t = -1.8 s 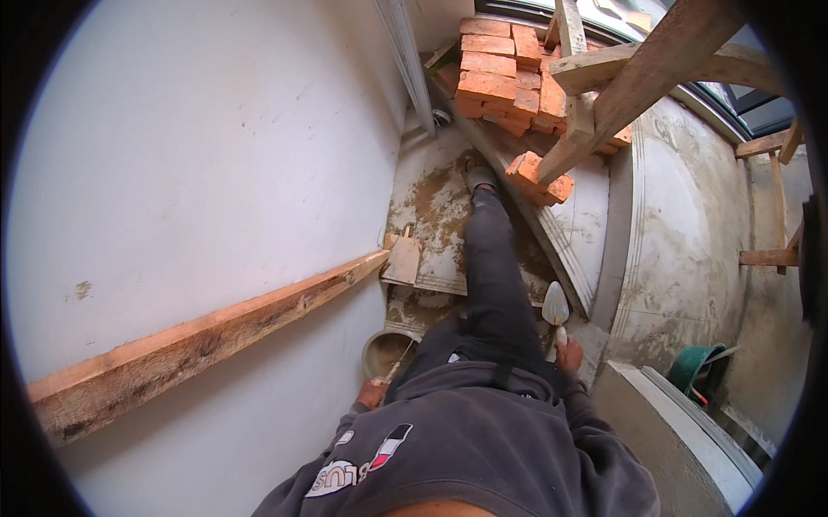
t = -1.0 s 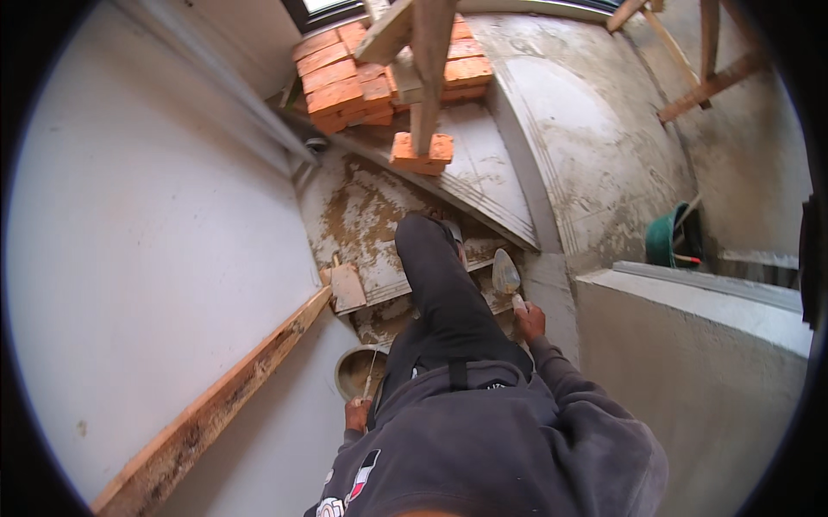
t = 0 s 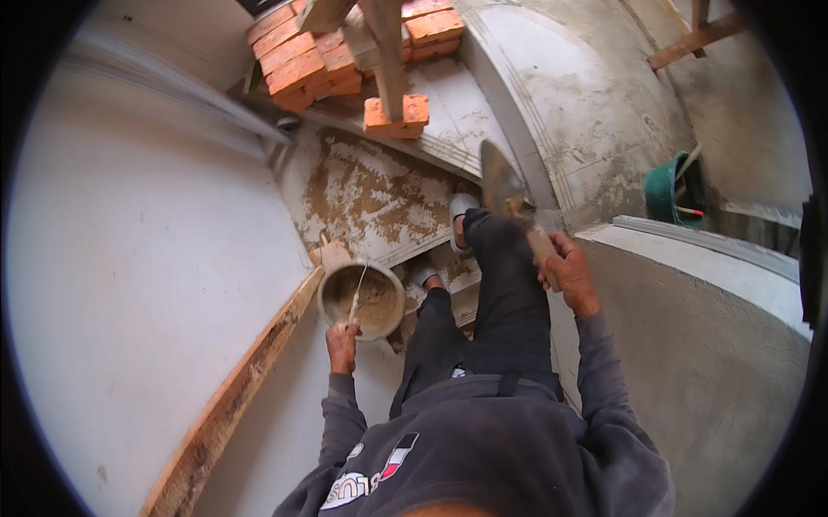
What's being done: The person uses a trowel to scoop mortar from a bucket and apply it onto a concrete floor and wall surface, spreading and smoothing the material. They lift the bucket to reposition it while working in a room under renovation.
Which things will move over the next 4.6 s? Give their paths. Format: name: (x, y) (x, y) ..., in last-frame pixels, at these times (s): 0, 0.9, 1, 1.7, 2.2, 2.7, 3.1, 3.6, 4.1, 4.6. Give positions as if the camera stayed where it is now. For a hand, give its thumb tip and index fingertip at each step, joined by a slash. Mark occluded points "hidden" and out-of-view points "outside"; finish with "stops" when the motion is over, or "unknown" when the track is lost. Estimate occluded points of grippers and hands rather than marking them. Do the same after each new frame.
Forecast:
grey mortar bucket with wire handle: (362, 300) (376, 249) (379, 245) (383, 250) (365, 260) (363, 286) (367, 295) (366, 300) (367, 296) (371, 288)
metal trowel with wooden handle: (515, 203) (389, 223) (393, 230) (403, 265) (467, 184) (504, 167) (497, 149) (487, 125) (463, 86) (465, 87)
left hand: (356, 322)/(357, 334) (369, 261)/(373, 272) (369, 253)/(372, 266) (377, 268)/(378, 281) (354, 281)/(355, 292) (350, 313)/(351, 320) (354, 329)/(354, 338) (354, 339)/(355, 348) (356, 338)/(357, 348) (361, 331)/(362, 342)
right hand: (547, 257)/(537, 244) (420, 239)/(415, 229) (421, 244)/(419, 238) (437, 273)/(428, 259) (521, 205)/(505, 197) (523, 198)/(520, 182) (505, 183)/(507, 166) (489, 148)/(494, 135) (465, 99)/(468, 89) (470, 104)/(472, 90)

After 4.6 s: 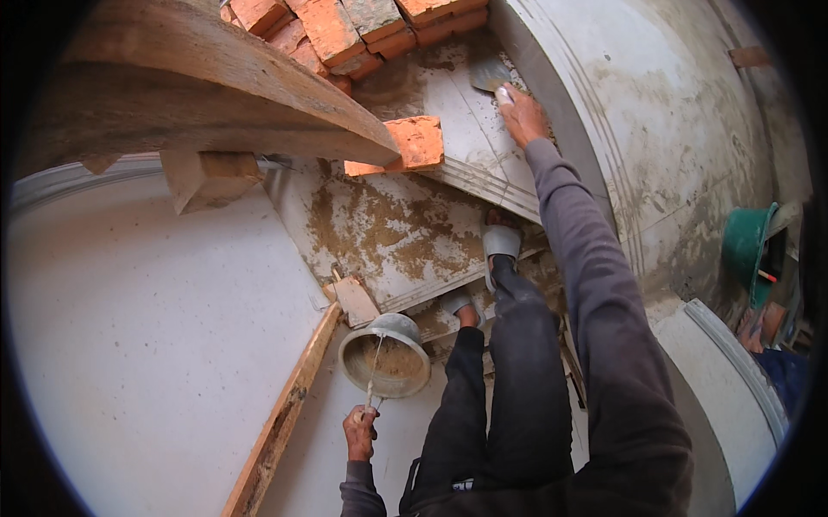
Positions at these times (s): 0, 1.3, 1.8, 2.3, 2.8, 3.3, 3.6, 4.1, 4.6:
metal trowel with wooden handle: (494, 81) (511, 163) (510, 141) (555, 209) (507, 179) (515, 104) (498, 117) (550, 204) (536, 202)
left hand: (373, 410)/(375, 417) (378, 404)/(380, 409) (375, 403)/(377, 408) (379, 402)/(380, 409) (378, 401)/(379, 406) (376, 401)/(379, 408) (379, 400)/(381, 407) stops
right hand: (503, 107)/(504, 85) (523, 202)/(526, 174) (521, 179)/(526, 154) (552, 252)/(562, 229) (522, 226)/(528, 193) (525, 142)/(529, 118) (517, 148)/(518, 128) (550, 251)/(560, 226) (539, 253)/(546, 226)

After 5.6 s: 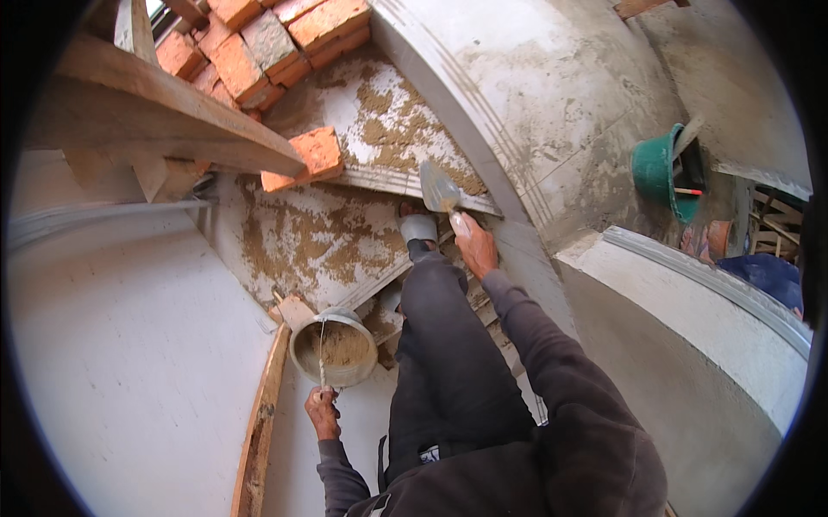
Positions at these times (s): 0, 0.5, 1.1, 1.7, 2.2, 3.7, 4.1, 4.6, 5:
grey mortar bucket with wire handle: (333, 350) (322, 341) (307, 340) (300, 352) (313, 362) (310, 368) (317, 366) stops
metal trowel with wooden handle: (444, 198) (514, 194) (493, 163) (314, 309) (342, 335) (566, 199) (521, 193) (560, 166) (510, 147)
left hand: (327, 387)/(332, 392) (309, 372)/(312, 375) (293, 368)/(305, 377) (291, 373)/(302, 376) (300, 365)/(309, 371) (294, 390)/(300, 396) (302, 392)/(307, 395) (305, 401)/(310, 406) (306, 404)/(309, 407)
right hand: (460, 237)/(466, 210) (508, 244)/(513, 235) (527, 247)/(527, 213) (363, 318)/(347, 304) (379, 339)/(378, 328) (559, 254)/(569, 228) (517, 240)/(530, 209) (548, 191)/(555, 181) (508, 181)/(514, 165)

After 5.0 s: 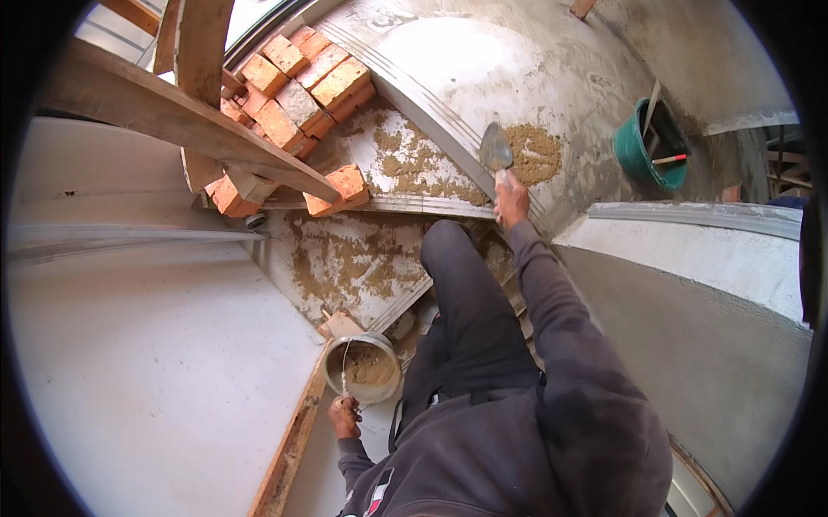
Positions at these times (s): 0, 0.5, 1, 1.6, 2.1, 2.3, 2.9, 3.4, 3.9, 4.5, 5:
grey mortar bucket with wire handle: (361, 368) (358, 364) (356, 361) (358, 361) (356, 359) (356, 357) (355, 353) stops
metal trowel with wooden handle: (498, 158) (511, 181) (557, 170) (495, 151) (535, 163) (557, 166) (560, 167) (515, 170) (551, 176) (502, 151) (536, 181)
left hand: (348, 396)/(351, 400) (348, 391)/(351, 395) (345, 386)/(347, 390) (345, 385)/(348, 392) (342, 383)/(344, 390) (341, 384)/(343, 390) (341, 381)/(342, 388) (341, 384)/(343, 388) (344, 383)/(346, 387) (343, 380)/(345, 384) (340, 377)/(341, 381)
right hand: (501, 186)/(505, 172) (511, 203)/(513, 196) (550, 180)/(545, 181) (501, 179)/(505, 166) (537, 185)/(534, 181) (553, 179)/(548, 178) (559, 187)/(554, 185) (515, 205)/(521, 191) (541, 203)/(552, 193) (508, 186)/(516, 167) (527, 205)/(532, 197)

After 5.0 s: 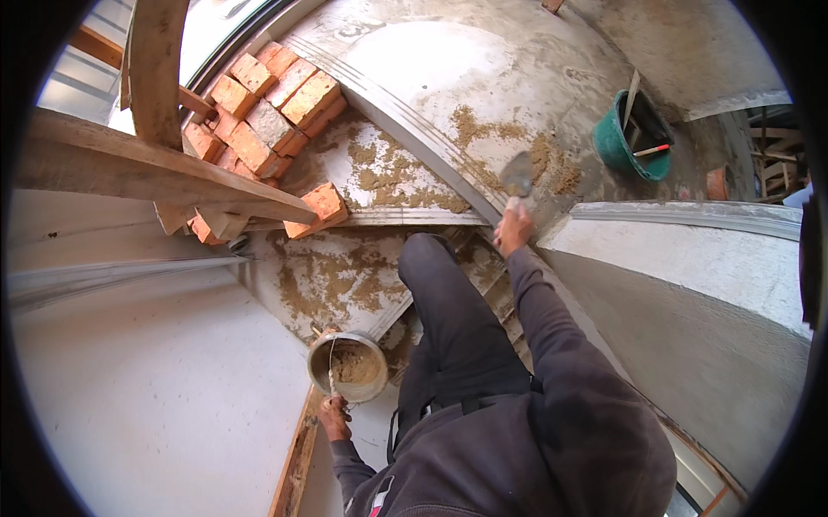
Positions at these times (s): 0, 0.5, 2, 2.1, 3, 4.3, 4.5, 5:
grey mortar bucket with wire handle: (347, 367) (345, 365) (345, 364) (345, 363) (343, 366) (330, 361) (323, 361) (321, 362)
metal trowel with wooden handle: (517, 184) (533, 184) (502, 191) (504, 192) (523, 140) (386, 234) (351, 316) (324, 316)
left hand: (336, 394)/(338, 398) (333, 392)/(335, 397) (332, 390)/(333, 395) (331, 390)/(333, 395) (332, 393)/(335, 398) (316, 378)/(326, 386) (308, 374)/(320, 380) (307, 366)/(318, 371)
right hand: (510, 209)/(515, 200) (525, 204)/(527, 199) (505, 210)/(501, 207) (506, 211)/(504, 208) (519, 166)/(530, 152) (465, 260)/(431, 232) (420, 307)/(384, 294) (358, 314)/(349, 308)

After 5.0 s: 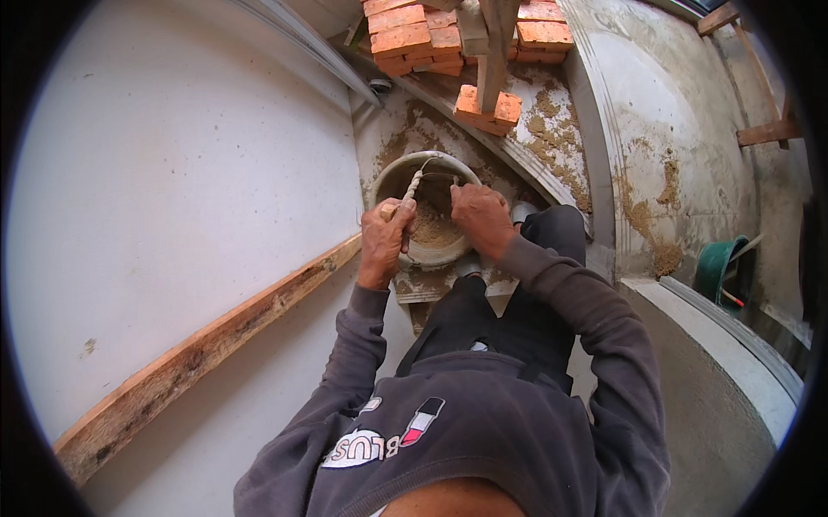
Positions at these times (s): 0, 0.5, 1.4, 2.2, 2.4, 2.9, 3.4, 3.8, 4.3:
grey mortar bucket with wire handle: (426, 209) (434, 215) (417, 210) (412, 219) (411, 216) (411, 219) (414, 214) (424, 210) (424, 215)
metal trowel with wooden handle: (441, 184) (449, 235) (524, 180) (653, 132) (631, 155) (628, 172) (473, 199) (434, 200) (436, 235)
left hand: (411, 202)/(412, 215) (423, 198)/(422, 216) (393, 216)/(393, 226) (380, 224)/(380, 235) (378, 221)/(379, 233) (382, 219)/(382, 233) (395, 213)/(397, 228) (413, 208)/(409, 223) (418, 206)/(415, 222)
right hand: (471, 204)/(467, 194) (479, 232)/(479, 227) (572, 225)/(558, 199) (662, 173)/(662, 160) (648, 185)/(641, 176) (633, 217)/(627, 205) (522, 239)/(514, 210) (457, 216)/(456, 209) (456, 245)/(462, 238)

